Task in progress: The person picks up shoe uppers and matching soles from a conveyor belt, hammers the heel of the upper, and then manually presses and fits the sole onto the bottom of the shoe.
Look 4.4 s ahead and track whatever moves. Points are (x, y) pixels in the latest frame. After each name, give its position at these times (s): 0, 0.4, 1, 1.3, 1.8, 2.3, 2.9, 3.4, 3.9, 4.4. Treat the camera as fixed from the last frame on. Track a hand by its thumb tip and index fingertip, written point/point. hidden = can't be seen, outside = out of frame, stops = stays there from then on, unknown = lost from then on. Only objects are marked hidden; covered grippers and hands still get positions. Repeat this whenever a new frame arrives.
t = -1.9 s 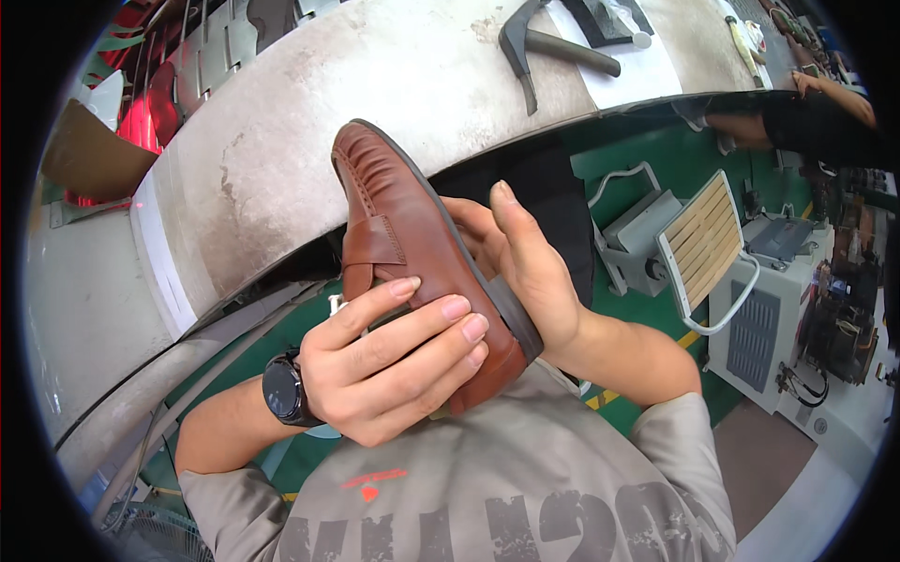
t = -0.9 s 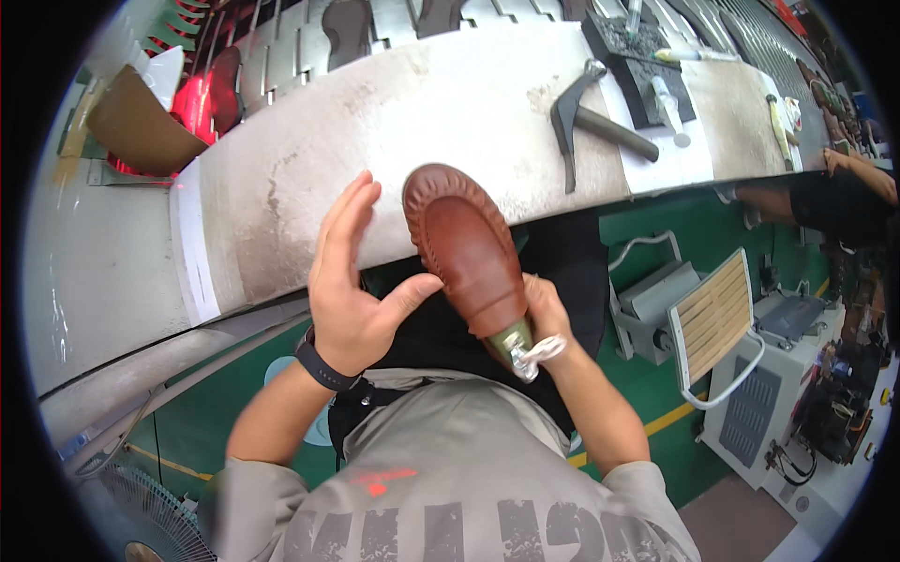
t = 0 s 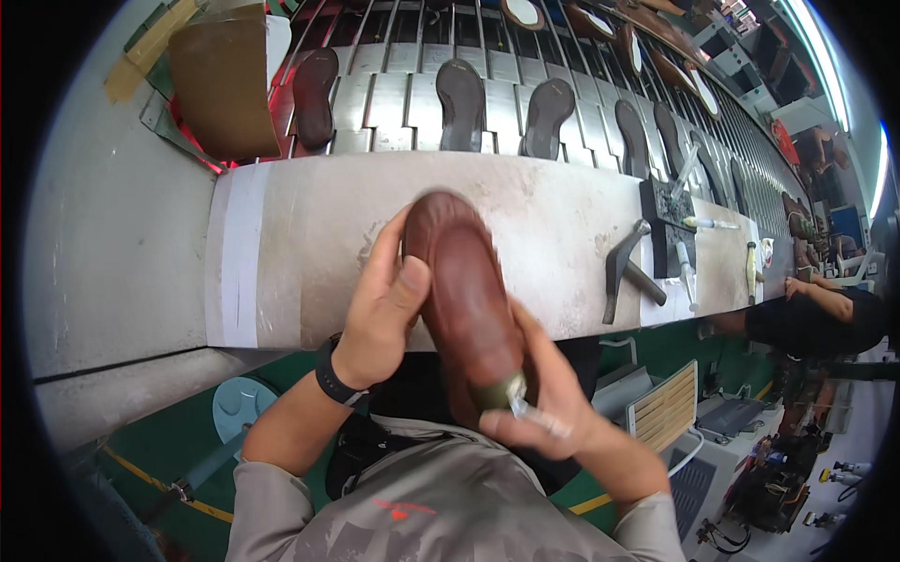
brown loafer with attached sole: (467, 302) (421, 77) (458, 75) stops
brown loafer upper on green last: (702, 90) (702, 90) (702, 90) (702, 90) (702, 90) (702, 90) (808, 207) (404, 337) (504, 448) (527, 420)
dark rubber sole: (740, 183) (740, 183) (736, 189) (736, 191) (731, 119) (712, 115) (825, 242) (434, 420) (548, 225) (548, 225)
dark cobbler's hammer: (630, 273) (630, 273) (630, 273) (630, 273) (630, 273) (630, 273) (630, 273) (630, 273) (629, 262) (612, 412)
left hand: (431, 264)/(433, 208) (459, 334)/(455, 297) (540, 274)/(547, 245) (558, 259)/(552, 214) (560, 263)/(553, 218) (545, 279)/(539, 230) (579, 256)/(579, 198) (411, 342)/(402, 277) (534, 394)/(548, 367) (583, 348)/(566, 374)
right hand: (485, 423)/(506, 296) (422, 76)/(441, 76) (731, 146)/(739, 144) (730, 196)/(744, 204) (722, 114)/(737, 120) (706, 123)/(721, 131) (795, 262)/(773, 238) (449, 471)/(481, 400) (636, 254)/(640, 241) (605, 425)/(583, 428)

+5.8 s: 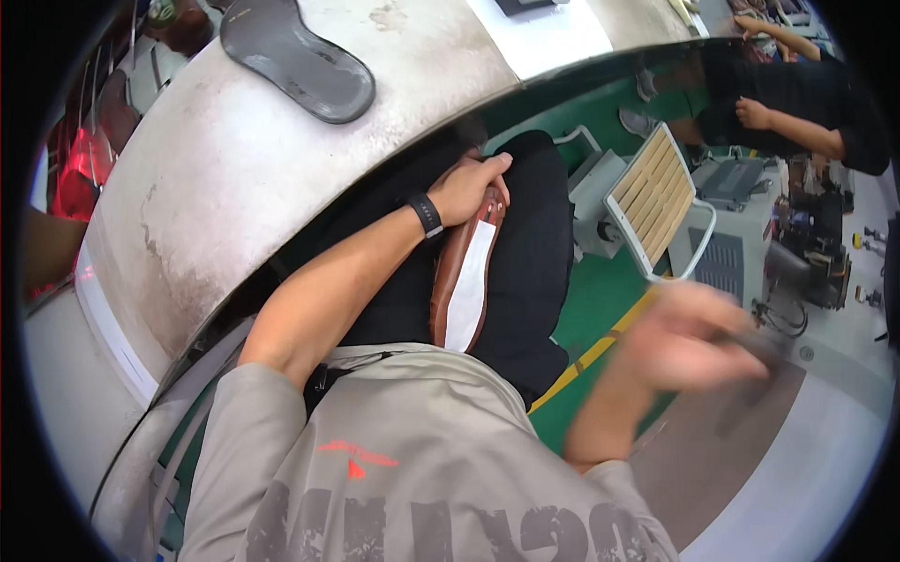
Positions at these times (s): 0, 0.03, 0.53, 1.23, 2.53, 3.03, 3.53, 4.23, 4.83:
brown loafer upper on green last: (467, 274) (469, 273) (461, 278) (429, 271) (180, 306) (107, 189) (159, 137) (86, 114) hidden
dark rubber sole: (298, 59) (298, 59) (298, 59) (298, 59) (298, 59) (295, 33) (345, 72) (197, 189) (127, 240)
dark cobbler's hammer: (771, 330) (661, 292) (526, 238) (499, 281) outside (135, 26) stops
left hand: (508, 157)/(506, 205) (508, 156)/(505, 205) (494, 136)/(493, 195) (393, 153)/(415, 179) (152, 392)/(198, 221) (60, 198)/(70, 140) unknown
right hand: (725, 316)/(674, 305) (686, 304)/(633, 298) (547, 245)/(518, 271) (444, 315)/(452, 285) (452, 44)/(475, 19) (314, 54)/(330, 16) (365, 167)/(318, 159) (228, 264)/(204, 229) (238, 303)/(218, 243)

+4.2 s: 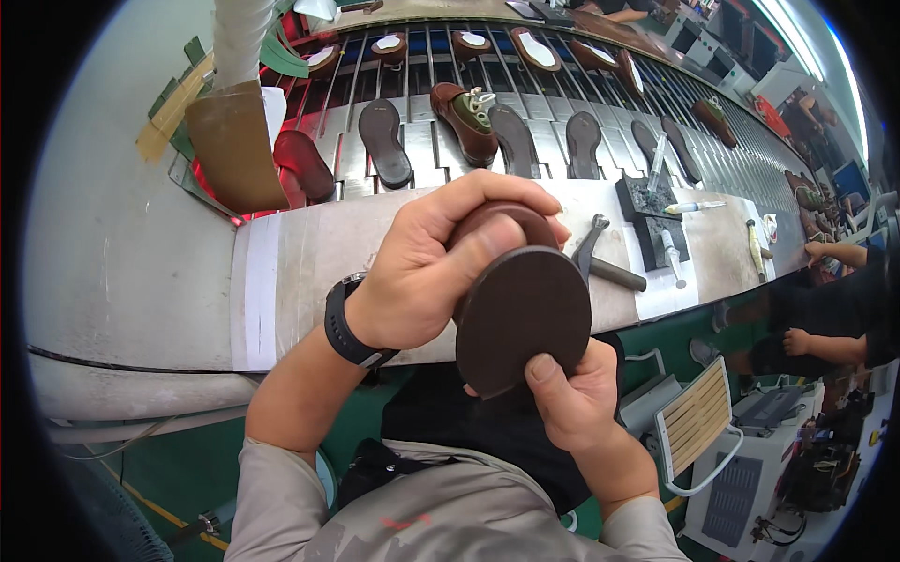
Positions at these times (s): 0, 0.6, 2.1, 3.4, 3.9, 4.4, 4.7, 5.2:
brown loafer upper on green last: (502, 229) (508, 274) (483, 280) (523, 266) (545, 247) (561, 279) (556, 311) (420, 310)
dark rubber sole: (523, 320) (523, 330) (539, 257) (571, 269) (580, 269) (617, 284) (623, 318) (416, 353)
left hand: (508, 222)/(544, 207) (521, 418)/(567, 259) (508, 176)/(535, 167) (566, 287)/(571, 214) (570, 275)/(573, 234) (589, 317)/(585, 274) (581, 360)/(574, 279) (290, 304)/(421, 271)
right hand: (527, 364)/(498, 334) (528, 383)/(509, 348) (528, 330)/(510, 313) (563, 310)/(547, 288) (558, 332)/(541, 309) (549, 367)/(541, 332) (537, 377)/(541, 332) (472, 389)/(488, 373)

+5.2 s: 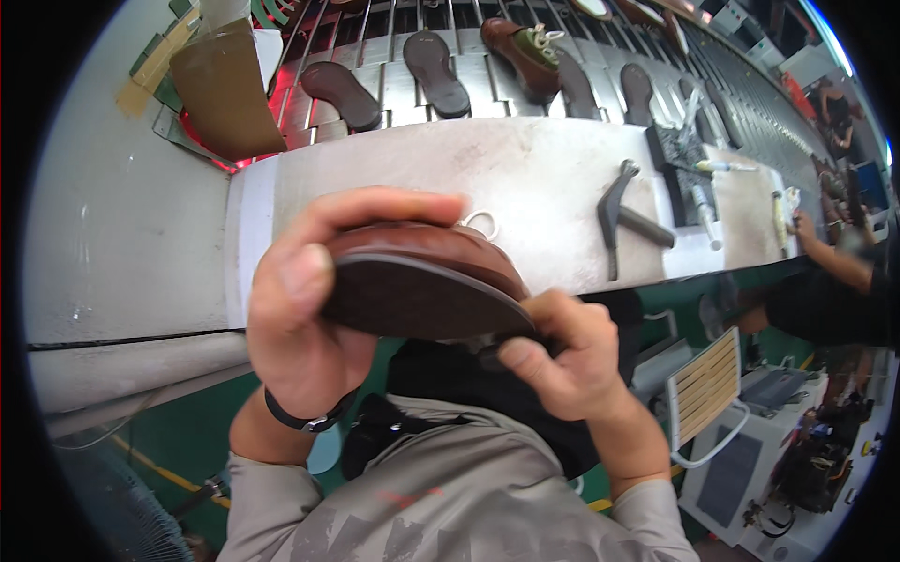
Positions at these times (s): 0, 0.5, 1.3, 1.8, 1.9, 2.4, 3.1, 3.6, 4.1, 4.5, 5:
brown loafer upper on green last: (436, 253) (416, 309) (439, 326) (447, 343) (454, 328) (489, 245) (486, 248) (485, 245) (488, 243) (495, 234) (502, 221)
dark rubber sole: (429, 306) (400, 352) (436, 383) (454, 415) (447, 387) (485, 290) (490, 296) (494, 294) (494, 290) (496, 289) (496, 283)
left hand: (258, 250)/(436, 204) (243, 355)/(316, 318) (289, 418)/(348, 371) (308, 447)/(371, 395) (309, 427)/(370, 362) (431, 347)/(434, 269) (446, 342)/(439, 283) (458, 327)/(435, 289) (484, 313)/(437, 290) (483, 302)/(438, 293) (480, 290)/(438, 283)
right hand: (491, 348)/(509, 329) (454, 350)/(495, 356) (468, 387)/(513, 384) (493, 392)/(530, 381) (492, 360)/(533, 354) (504, 273)/(532, 259) (502, 270)/(541, 254) (504, 273)/(539, 255) (504, 274)/(539, 253) (501, 279)/(538, 257) (500, 280)/(531, 257)

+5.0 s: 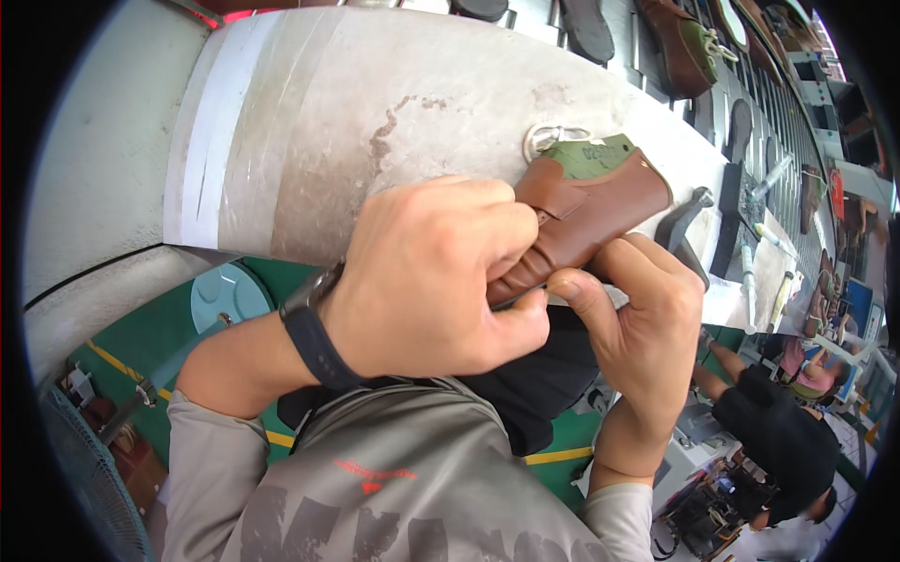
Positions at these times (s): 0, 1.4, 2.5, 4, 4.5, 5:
brown loafer upper on green last: (579, 214) (723, 272) (569, 359) (500, 252) (501, 260) (504, 253)
dark rubber sole: (541, 289) (727, 342) (555, 430) (475, 319) (493, 318) (505, 308)
left hand: (516, 290)/(471, 272) (651, 414)/(827, 202) (568, 453)/(667, 365) (450, 352)/(447, 293) (449, 362)/(464, 315) (447, 343)/(461, 302)
right hand: (544, 284)/(588, 266) (602, 338)/(782, 276) (498, 371)/(669, 322) (476, 344)/(561, 301) (492, 347)/(567, 307) (555, 331)/(593, 242)

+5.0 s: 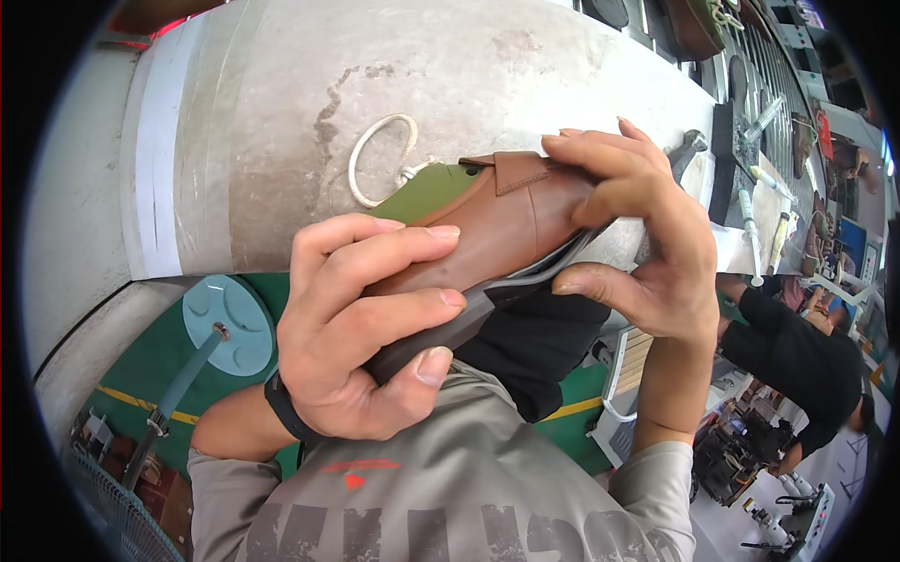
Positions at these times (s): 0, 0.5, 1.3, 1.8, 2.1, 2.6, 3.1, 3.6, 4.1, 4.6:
brown loafer upper on green last: (485, 232) (484, 233) (489, 235) (501, 229) (498, 228) (285, 176) (498, 376) (503, 390) stops
dark rubber sole: (495, 295) (498, 291) (496, 284) (520, 280) (517, 279) (443, 242) (539, 369) (534, 393) stops
right hand: (553, 311)/(587, 208) (527, 299)/(561, 162) (510, 288)/(561, 167) (593, 249)/(582, 150) (557, 268)/(565, 152) (495, 236)/(511, 216) (593, 336)/(546, 283) (566, 348)/(551, 308) (590, 333)/(545, 332) (562, 363)/(550, 333)

